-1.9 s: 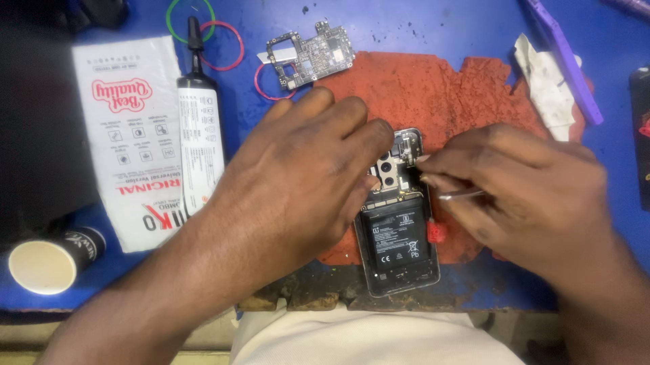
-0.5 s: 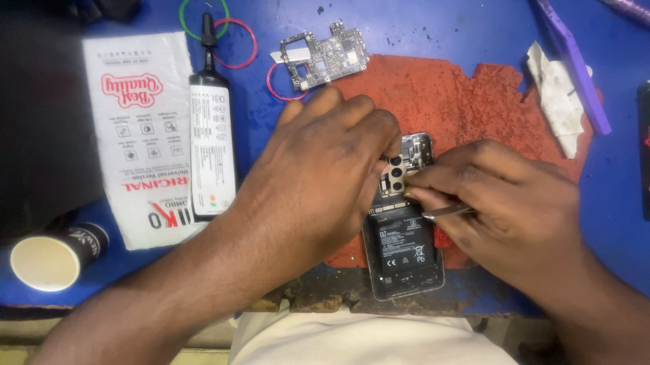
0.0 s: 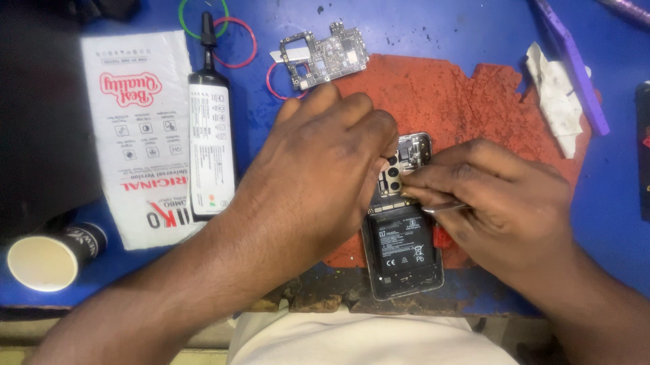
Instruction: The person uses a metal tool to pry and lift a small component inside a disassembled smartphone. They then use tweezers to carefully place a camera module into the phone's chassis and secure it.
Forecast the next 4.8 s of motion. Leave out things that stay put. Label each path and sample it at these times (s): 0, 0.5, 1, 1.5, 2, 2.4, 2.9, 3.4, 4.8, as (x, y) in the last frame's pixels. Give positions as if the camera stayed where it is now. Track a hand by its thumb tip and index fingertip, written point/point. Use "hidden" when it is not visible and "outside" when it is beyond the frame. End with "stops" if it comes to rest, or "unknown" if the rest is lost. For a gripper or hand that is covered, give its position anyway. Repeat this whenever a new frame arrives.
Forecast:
metal tweezers: (459, 206) (463, 201) (464, 204) (483, 197) (480, 197) (480, 198) (481, 200) (475, 199) (462, 196)
left hand: (372, 163)/(382, 148) (378, 163)/(389, 148) (398, 177)/(392, 166) (369, 152)/(377, 144) (385, 166)/(391, 154) (384, 173)/(399, 151) (379, 174)/(395, 150) (369, 185)/(408, 149) (375, 168)/(378, 160)
right hand: (419, 191)/(415, 173) (428, 199)/(416, 170) (432, 195)/(423, 170) (442, 171)/(440, 152) (442, 172)/(440, 151) (445, 173)/(440, 152) (440, 171)/(440, 149) (433, 174)/(440, 153) (420, 187)/(421, 161)

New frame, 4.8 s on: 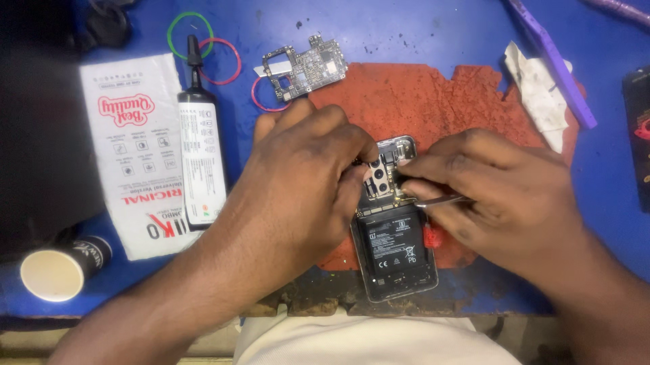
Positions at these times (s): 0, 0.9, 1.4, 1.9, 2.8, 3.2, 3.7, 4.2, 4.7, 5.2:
disassembled smartphone: (391, 220) (390, 218) (392, 221) (388, 220) (380, 221) (382, 222) (382, 224) (384, 225) (380, 228) (374, 236)
metal tweezers: (452, 199) (448, 199) (463, 192) (473, 190) (429, 192) (423, 191) (420, 193) (418, 189) (407, 181) (406, 173)
left hand: (363, 175)/(366, 167) (368, 185)/(369, 166) (372, 184)/(376, 167) (330, 162)/(348, 142) (321, 183)/(351, 159) (330, 189)/(345, 158) (326, 184)/(343, 169) (328, 184)/(343, 173) (322, 174)/(345, 160) (328, 179)/(342, 158)
right hand: (411, 192)/(410, 166) (407, 195)/(409, 165) (425, 177)/(421, 155) (444, 176)/(423, 147) (406, 186)/(379, 147) (393, 201)/(377, 153) (391, 205)/(377, 156) (387, 205)/(382, 155) (386, 205)/(378, 159) (385, 198)/(387, 160)

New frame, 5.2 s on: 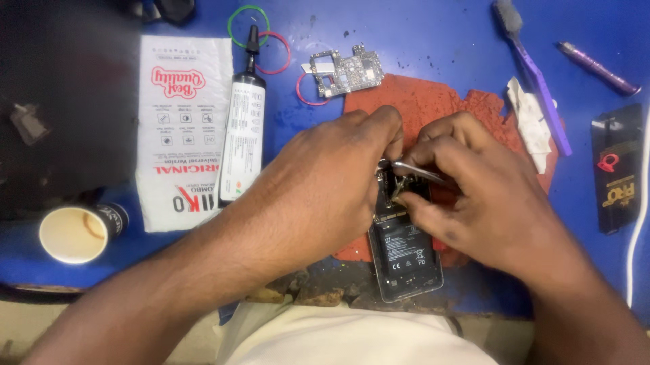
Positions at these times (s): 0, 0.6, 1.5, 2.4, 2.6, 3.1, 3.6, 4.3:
metal tweezers: (431, 175) (442, 153) (441, 113) (426, 124) (422, 128) (414, 133) (423, 142) (425, 156)
triple-lens camera module: (394, 187) (398, 182) (404, 169) (394, 172) (392, 172) (391, 176) (394, 185) (396, 195)
left hand: (369, 170)/(384, 153) (367, 166)/(379, 146) (370, 160)/(378, 110) (360, 157)/(366, 122) (361, 151)/(366, 115) (359, 156)/(372, 118) (364, 161)/(373, 126) (365, 164)/(379, 132)
right hand: (407, 197)/(415, 162) (413, 176)/(409, 165) (420, 153)/(406, 131) (406, 158)/(393, 145) (405, 163)/(393, 146) (400, 164)/(387, 146) (403, 175)/(392, 163) (408, 189)/(392, 165)

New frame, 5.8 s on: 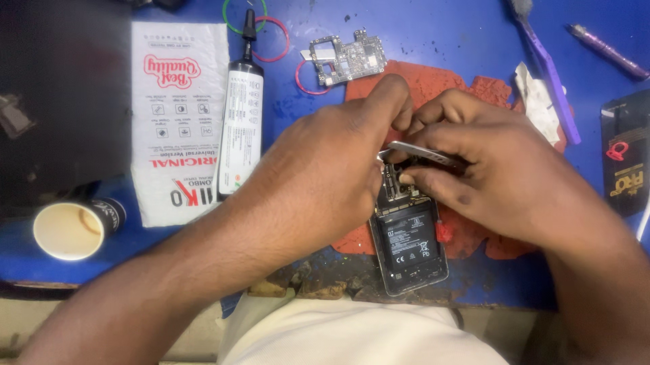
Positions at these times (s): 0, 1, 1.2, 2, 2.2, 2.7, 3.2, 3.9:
disassembled smartphone: (406, 219) (409, 222) (404, 219) (410, 239) (408, 237) (411, 227) (414, 227) (417, 229)
metal tweezers: (437, 157) (475, 265) (425, 260) (461, 281) (476, 261) (458, 262) stops
triple-lens camera module: (398, 179) (405, 179) (405, 179) (405, 179) (405, 179) (376, 221) (382, 221) (386, 223)
left hand: (372, 165)/(386, 126) (377, 158)/(388, 140) (383, 141)/(401, 113) (334, 245)/(343, 233) (338, 237)/(340, 228) (361, 205)/(366, 194) (359, 209)/(368, 197) (365, 216)/(369, 205)
right hand: (410, 183)/(397, 148) (430, 250)/(461, 213) (385, 292)/(434, 224) (425, 294)/(451, 233) (432, 276)/(449, 221) (424, 251)/(437, 226) stops

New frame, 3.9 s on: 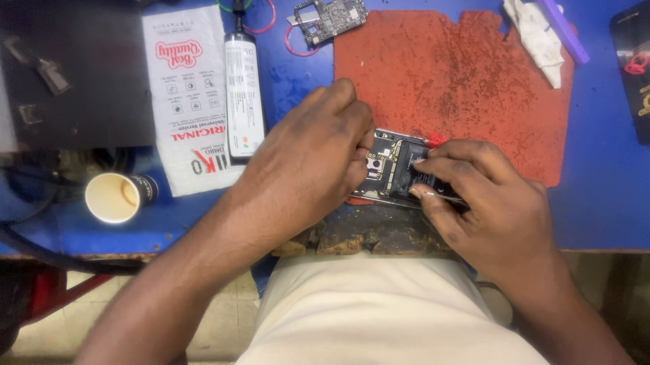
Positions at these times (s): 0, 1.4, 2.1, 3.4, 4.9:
disassembled smartphone: (406, 169) (387, 173) (379, 173) (380, 168) (389, 161)
metal tweezers: (453, 200) (376, 159) (389, 169) (394, 180) (396, 187)
triple-lens camera module: (372, 165) (355, 167) (346, 165) (342, 159) (347, 148)
left hand: (355, 163)/(355, 150) (327, 169)/(337, 150) (335, 174)/(337, 146) (332, 176)/(333, 146) (337, 180)/(339, 134)
right hand: (415, 192)/(424, 162) (350, 208)/(364, 126) (348, 209)/(362, 124) (349, 212)/(363, 127) (354, 212)/(372, 130)

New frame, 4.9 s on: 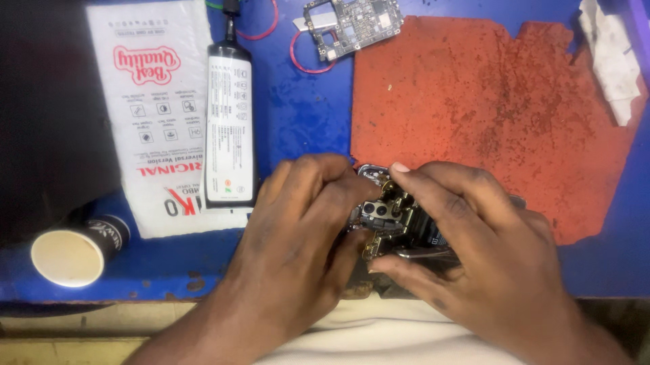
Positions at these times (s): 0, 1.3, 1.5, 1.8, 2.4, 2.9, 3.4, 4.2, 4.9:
disassembled smartphone: (427, 221) (427, 223) (425, 223) (430, 228) (442, 214) (428, 183) (450, 169) (500, 180) (496, 175)
metal tweezers: (432, 251) (422, 253) (423, 255) (489, 274) (547, 218) (515, 170) (607, 257) (548, 261) (519, 248)
triple-lens camera module: (381, 212) (385, 217) (383, 217) (386, 220) (394, 246) (397, 238) (451, 231) (510, 231) (504, 232)
left hand: (359, 236)/(370, 190) (359, 218)/(362, 204) (358, 219)/(370, 194) (362, 224)/(385, 178) (375, 260)/(383, 215) (389, 262)/(384, 215) (424, 273)/(444, 229) (481, 281)/(520, 219) (476, 272)/(503, 218)
right hand: (376, 272)/(405, 173) (376, 268)/(397, 178) (380, 267)/(402, 174) (424, 276)/(463, 206) (481, 216)/(514, 193) (487, 163)/(505, 157) outside/(626, 246) (546, 277)/(574, 276) (513, 259)/(536, 259)

